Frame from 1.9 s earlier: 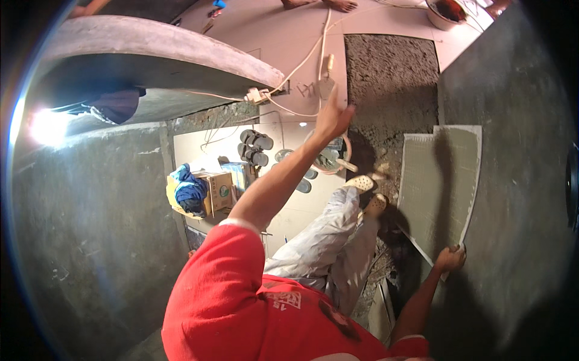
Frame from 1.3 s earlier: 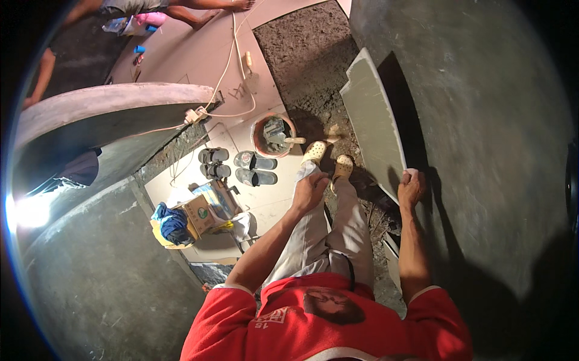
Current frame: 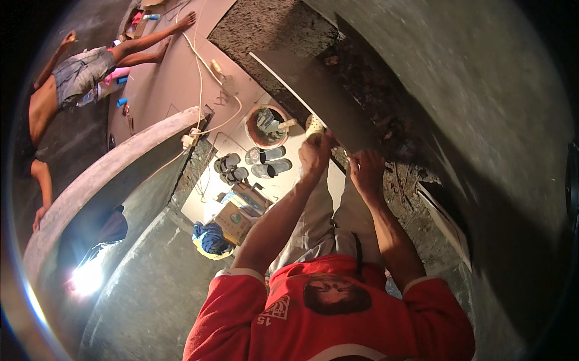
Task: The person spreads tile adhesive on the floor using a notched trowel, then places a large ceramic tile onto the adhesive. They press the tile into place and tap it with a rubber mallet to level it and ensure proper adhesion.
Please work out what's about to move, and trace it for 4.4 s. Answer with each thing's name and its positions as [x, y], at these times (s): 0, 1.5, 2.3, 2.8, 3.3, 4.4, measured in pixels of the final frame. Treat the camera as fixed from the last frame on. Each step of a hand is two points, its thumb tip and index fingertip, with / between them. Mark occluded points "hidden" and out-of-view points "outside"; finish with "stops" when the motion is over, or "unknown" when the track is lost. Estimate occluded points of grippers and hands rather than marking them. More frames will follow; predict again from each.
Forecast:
large beige ceramic tile with notched corner: [318, 99] [344, 115] [328, 121] [314, 156] [277, 116] [219, 39]
left hand: [327, 131]/[322, 139] [268, 49]/[264, 49] [284, 66]/[269, 70] [233, 139]/[232, 139] [194, 123]/[196, 127] [130, 40]/[133, 43]
right hand: [351, 158]/[357, 158] [393, 171]/[392, 176] [383, 170]/[385, 177] [411, 186]/[418, 194] [408, 133]/[418, 140] [371, 77]/[392, 90]

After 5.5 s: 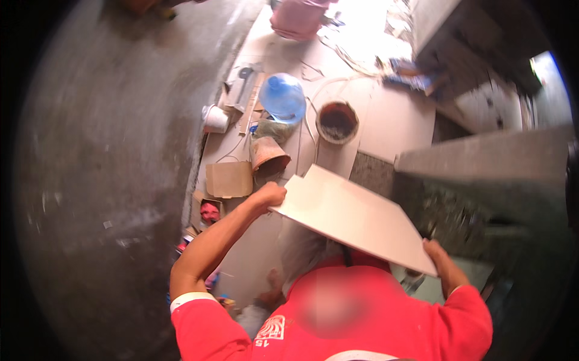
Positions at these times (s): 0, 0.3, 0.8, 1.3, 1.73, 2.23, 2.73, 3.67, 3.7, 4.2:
large beige ceramic tile with notched corner: [353, 215] [342, 220] [343, 209] [359, 205] [369, 208] [375, 204] [376, 202] [371, 199] stops
left hand: [282, 193]/[278, 197] [292, 161]/[286, 167] [337, 142]/[327, 140] [359, 146]/[349, 140] [361, 156]/[354, 153] [362, 154]/[357, 152] [366, 154]/[362, 152] stops
right hand: [424, 239]/[429, 247] [391, 278]/[391, 287] [343, 283]/[337, 295] [350, 267]/[338, 278] [359, 267]/[350, 274] [359, 258]/[352, 261] [359, 254]/[355, 257] [356, 247]/[351, 251] stops

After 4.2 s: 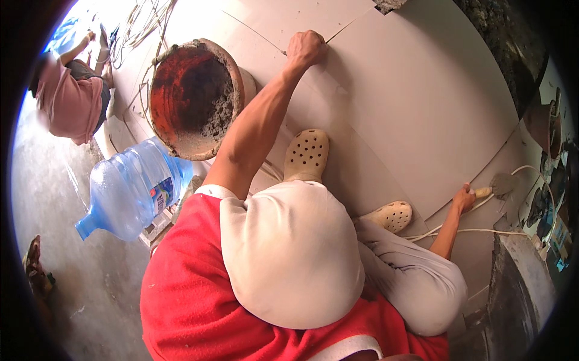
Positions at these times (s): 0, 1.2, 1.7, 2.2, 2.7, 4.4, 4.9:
large beige ceramic tile with notched corner: [421, 99] [422, 104] [412, 100] [418, 100] [415, 102] [374, 125] [404, 121]
left hand: [320, 47]/[320, 48] [324, 38]/[321, 36] [299, 73]/[298, 71] [297, 55]/[298, 49] [298, 58]/[302, 55] [279, 62]/[271, 53] [278, 64]/[270, 55]

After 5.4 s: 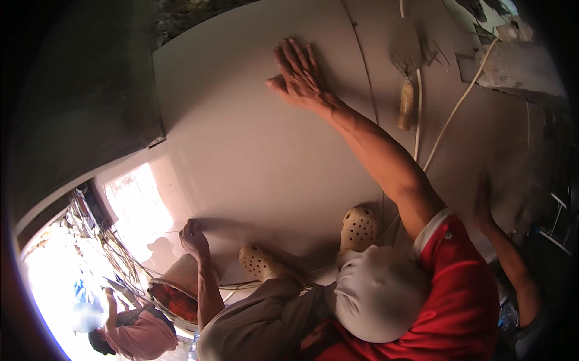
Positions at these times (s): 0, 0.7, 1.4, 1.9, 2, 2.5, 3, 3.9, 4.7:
left hand: [196, 225]/[189, 221] [202, 220]/[199, 218] [209, 215]/[203, 212] [209, 214]/[199, 211] [211, 213]/[200, 210] [221, 193]/[198, 189] [216, 188]/[183, 179] [272, 272]/[260, 268] [299, 343]/[290, 348]
right hand: [268, 82]/[278, 50] [286, 50]/[299, 21] [237, 67]/[237, 35] [235, 63]/[235, 34] [246, 61]/[243, 32] [325, 114]/[322, 87] [231, 76]/[238, 35] [331, 121]/[323, 98] [330, 59]/[321, 39]

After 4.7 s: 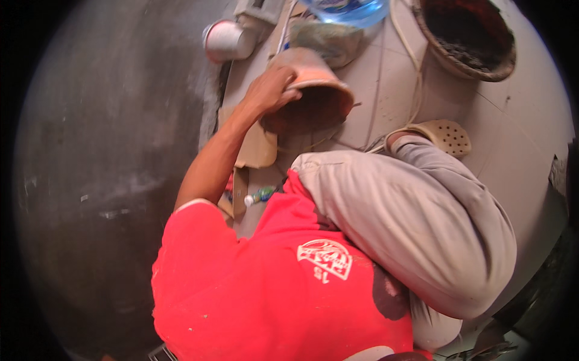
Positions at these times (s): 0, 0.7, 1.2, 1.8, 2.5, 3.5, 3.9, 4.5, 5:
small empty orange bucket: [308, 90] [262, 57] [271, 53] stops
left hand: [300, 92]/[294, 74] [237, 86]/[244, 87] [413, 61]/[399, 61] outside [395, 24]/[380, 12] outside unknown
right hand: [478, 277]/[487, 282] [466, 280]/[475, 285] unknown

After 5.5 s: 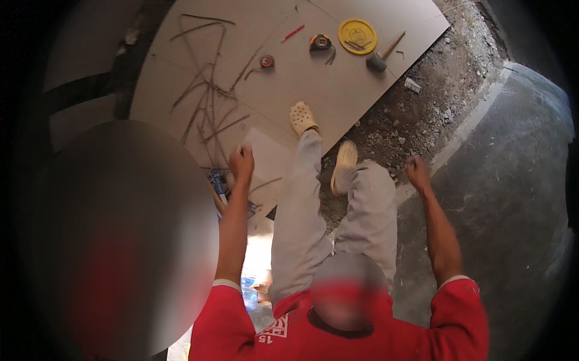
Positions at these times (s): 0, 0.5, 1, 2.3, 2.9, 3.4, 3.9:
small red and grey tape measure: [267, 62] [266, 63] [286, 159] [344, 238] [307, 286] [297, 278] [266, 301]
rubber mallet with wooden handle: [383, 56] [385, 56] [416, 75] [178, 201] [191, 265] [199, 293] [233, 272]
left hand: [248, 148]/[246, 151] [276, 69]/[259, 62] [298, 156]/[278, 160] [331, 248]/[338, 235] [306, 288]/[307, 283] [299, 280]/[298, 276] [266, 302]/[272, 296]
right hand: [407, 165]/[410, 159] [398, 61]/[392, 51] [426, 81]/[433, 76] [175, 197]/[171, 192] [191, 241]/[183, 235] [207, 291]/[202, 286] [238, 271]/[238, 266]

